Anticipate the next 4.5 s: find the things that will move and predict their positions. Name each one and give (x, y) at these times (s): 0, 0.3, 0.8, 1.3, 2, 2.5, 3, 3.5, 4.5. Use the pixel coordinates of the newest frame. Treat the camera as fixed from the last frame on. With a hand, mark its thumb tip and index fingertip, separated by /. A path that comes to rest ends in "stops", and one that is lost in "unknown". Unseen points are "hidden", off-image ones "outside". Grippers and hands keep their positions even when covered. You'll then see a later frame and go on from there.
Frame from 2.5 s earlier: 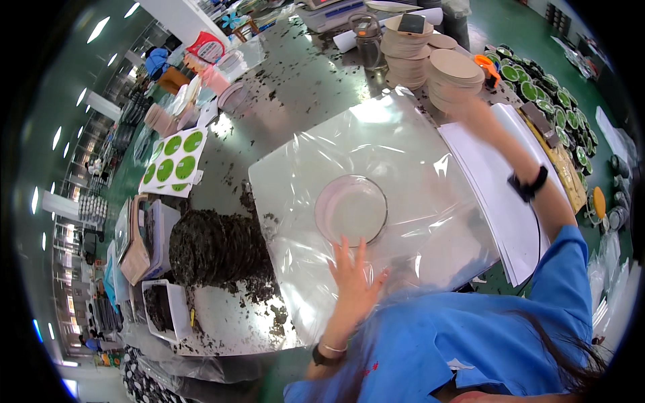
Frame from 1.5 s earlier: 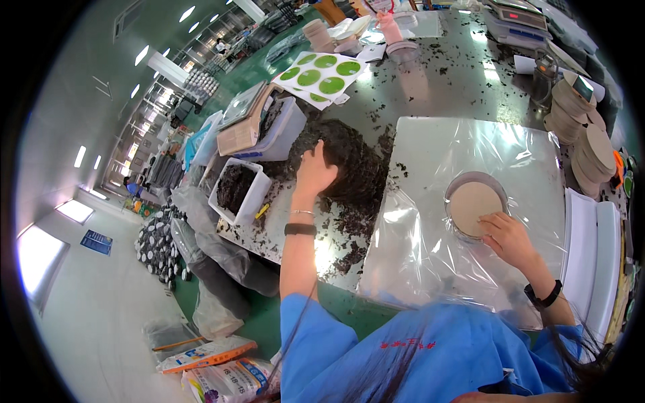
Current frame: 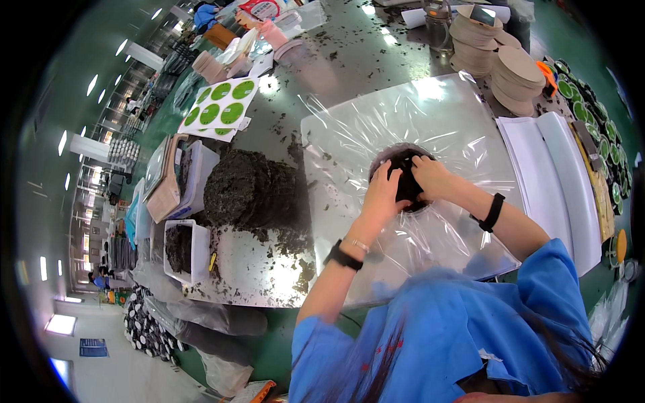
clear plastic wrapping sheet: (405, 183) (405, 183) (405, 183) (405, 183) (405, 183) (405, 183) (405, 183) (415, 191) (432, 168)
dark seaweed clump: (406, 177) (426, 185) (421, 184) (433, 197) hidden hidden hidden hidden hidden
round dried seaweed sheet: (238, 187) (238, 187) (238, 189) (401, 148) (426, 184) (421, 184) (421, 183) (419, 182) (425, 189)
left hand: (402, 205)/(396, 173) (336, 233)/(329, 217) (224, 191)/(219, 180) (373, 169)/(377, 153) (442, 213)/(451, 167) (436, 216)/(447, 175) (428, 204)/(441, 173) (355, 228)/(337, 220) (429, 183)/(425, 179)
right hand: (421, 199)/(418, 176) (446, 206)/(438, 172) (443, 203)/(435, 172) (420, 145)/(429, 86) (468, 205)/(453, 190) (457, 210)/(457, 205) (463, 244)/(446, 236) (431, 236)/(433, 199) (435, 215)/(436, 207)

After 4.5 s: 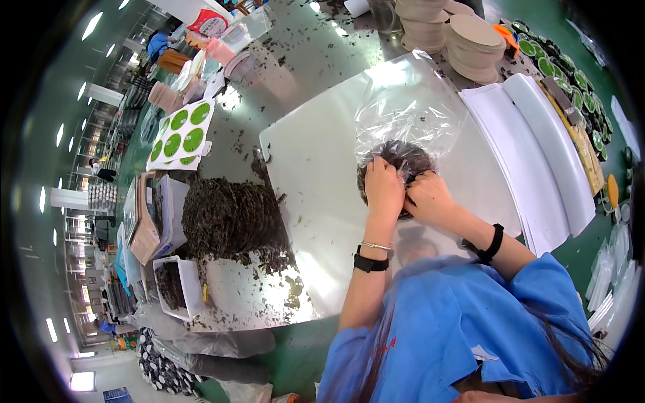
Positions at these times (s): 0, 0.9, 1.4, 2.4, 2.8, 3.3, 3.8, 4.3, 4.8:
clear plastic wrapping sheet: (401, 156) (375, 158) (376, 160) (396, 155) (400, 174) stops
left hand: (399, 173)/(395, 170) (327, 212)/(323, 198) (327, 213)/(332, 200) (398, 204)/(398, 172) (390, 173)/(392, 161) (391, 177)/(389, 158) (389, 182)/(395, 171) (383, 181)/(388, 171) (384, 180)/(390, 170)
right hand: (412, 205)/(412, 196) (383, 179)/(376, 167) (381, 183)/(370, 173) (399, 187)/(395, 161) (399, 184)/(405, 166) (399, 186)/(398, 178) (559, 148)/(563, 152) (582, 196)/(583, 194) (572, 212)/(568, 203)

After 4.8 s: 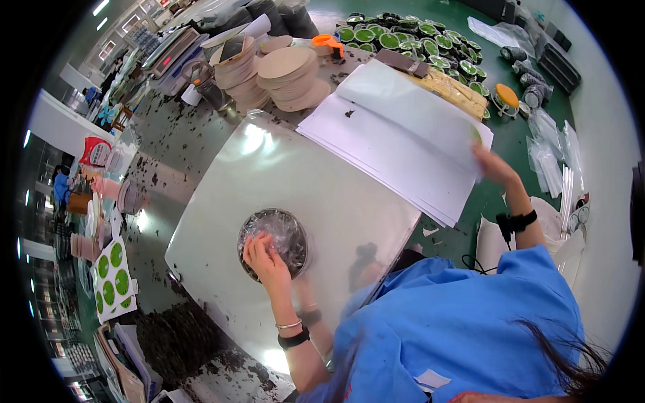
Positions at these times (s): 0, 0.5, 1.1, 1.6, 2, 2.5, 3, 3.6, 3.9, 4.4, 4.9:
round ring mold: (274, 247) (274, 247) (274, 247) (274, 247) (274, 247) (274, 247) (274, 247) (274, 247) (274, 247) (332, 281) (240, 257)
clear plastic wrapping sheet: (274, 243) (276, 242) (274, 240) (275, 252) (265, 252) (268, 251) (273, 246) (370, 23) (423, 27) hidden hidden
round dried seaweed sheet: (273, 246) (275, 244) (274, 244) (270, 251) (265, 252) (268, 251) (274, 247) (368, 23) (423, 27) hidden hidden
round green label: hidden (463, 133) (472, 121) (261, 199) (257, 249) (265, 247) (275, 244) (379, 20) (424, 26) hidden hidden
clear plastic wrapping sheet: hidden hidden hidden hidden hidden hidden hidden hidden hidden (354, 222) (257, 248)
left hand: (269, 250)/(268, 239) (269, 250)/(268, 239) (271, 247)/(270, 238) (275, 243)/(260, 237) (272, 241)/(257, 235) (250, 251)/(244, 248) (241, 260)/(253, 245) (245, 274)/(233, 274) (306, 271)/(289, 264) (335, 316)/(325, 315) (332, 302)/(301, 266)
right hand: (466, 153)/(459, 148) (461, 158)/(456, 148) (492, 122)/(491, 120) (305, 223)/(282, 225) (268, 240)/(248, 228) (268, 262)/(249, 240) (283, 210)/(278, 195) (363, 85)/(344, 80) (383, 258)/(337, 231) (332, 234)/(332, 227) (335, 256)/(326, 254)

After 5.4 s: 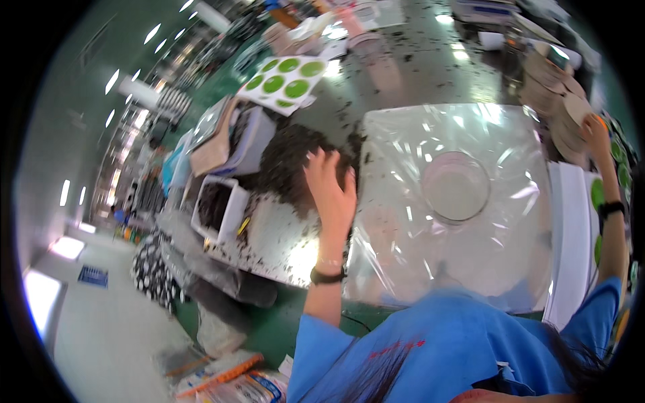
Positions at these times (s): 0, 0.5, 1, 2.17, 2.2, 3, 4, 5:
round cardboard disc: (579, 113) (495, 132) (448, 188) hidden hidden hidden hidden hidden
dark seaweed clump: hidden (296, 157) (293, 155) (460, 189) (462, 191) (466, 197) (466, 199) hidden
round dried seaweed sheet: hidden hidden hidden (293, 161) (293, 161) (294, 126) (344, 122) (463, 201)
small seaweed scrap: hidden hidden hidden hidden hidden hidden (394, 242) (404, 252)
left hand: (354, 171)/(339, 152) (307, 170)/(291, 158) (286, 164)/(284, 148) (407, 170)/(405, 150) (386, 163)/(382, 143) (296, 145)/(289, 125) (364, 154)/(352, 145) (473, 233)/(487, 198)
right hand: (589, 130)/(591, 126) (514, 166)/(513, 160) (473, 210)/(471, 204) (476, 210)/(474, 188) (477, 212)/(476, 189) (477, 216)/(474, 191) (418, 269)/(408, 253) (491, 230)/(490, 225)

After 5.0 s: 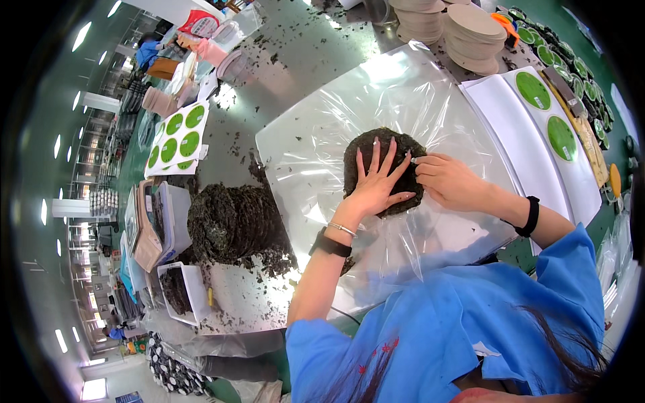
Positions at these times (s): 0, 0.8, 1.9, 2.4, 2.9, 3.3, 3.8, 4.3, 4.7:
clear plastic wrapping sheet: (386, 176) (386, 176) (370, 157) (391, 146) (388, 167) (395, 180) (391, 178) (385, 177) (386, 176)
small seaweed scrap: (346, 264) (346, 264) (355, 236) (402, 247) stops
left hand: (411, 198)/(408, 156) (378, 205)/(373, 195) (319, 211)/(309, 192) (391, 170)/(384, 163) (372, 178)/(354, 156) (383, 180)/(388, 172) (386, 173)/(380, 160) (387, 178)/(388, 170) (387, 177)/(389, 168)
right hand: (426, 188)/(423, 184) (470, 227)/(458, 216) (386, 189)/(396, 193) (414, 186)/(414, 169) (399, 186)/(397, 170) (400, 189)/(400, 175) (389, 176)/(390, 170) (489, 157)/(497, 132) (551, 157)/(552, 152)

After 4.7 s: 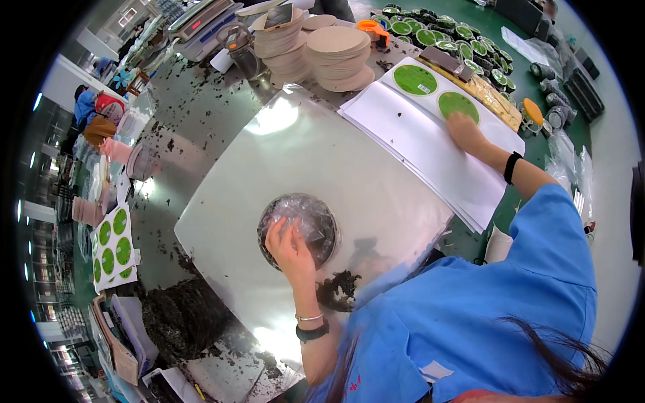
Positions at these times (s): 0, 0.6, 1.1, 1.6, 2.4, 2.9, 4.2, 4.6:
round ring mold: (298, 232) (298, 232) (298, 232) (298, 232) (298, 232) (298, 232) (357, 287) (365, 275)
round green label: (459, 109) (498, 52) (279, 239) (284, 236) (291, 237) (293, 234) hidden hidden
clear plastic wrapping sheet: hidden hidden hidden hidden hidden hidden (414, 240) (327, 264)
left hand: (296, 230)/(296, 221) (298, 229)/(291, 226) (302, 230)/(284, 222) (261, 245)/(250, 231) (259, 243)/(266, 230) (262, 251)/(270, 238) (360, 354)/(342, 341) (380, 318)/(372, 306)
right hand: (455, 130)/(454, 125) (499, 65)/(498, 57) (318, 241)/(295, 234) (290, 237)/(269, 215) (307, 211)/(297, 188) (310, 204)/(299, 179) (411, 243)/(384, 232) (327, 199)/(313, 191)

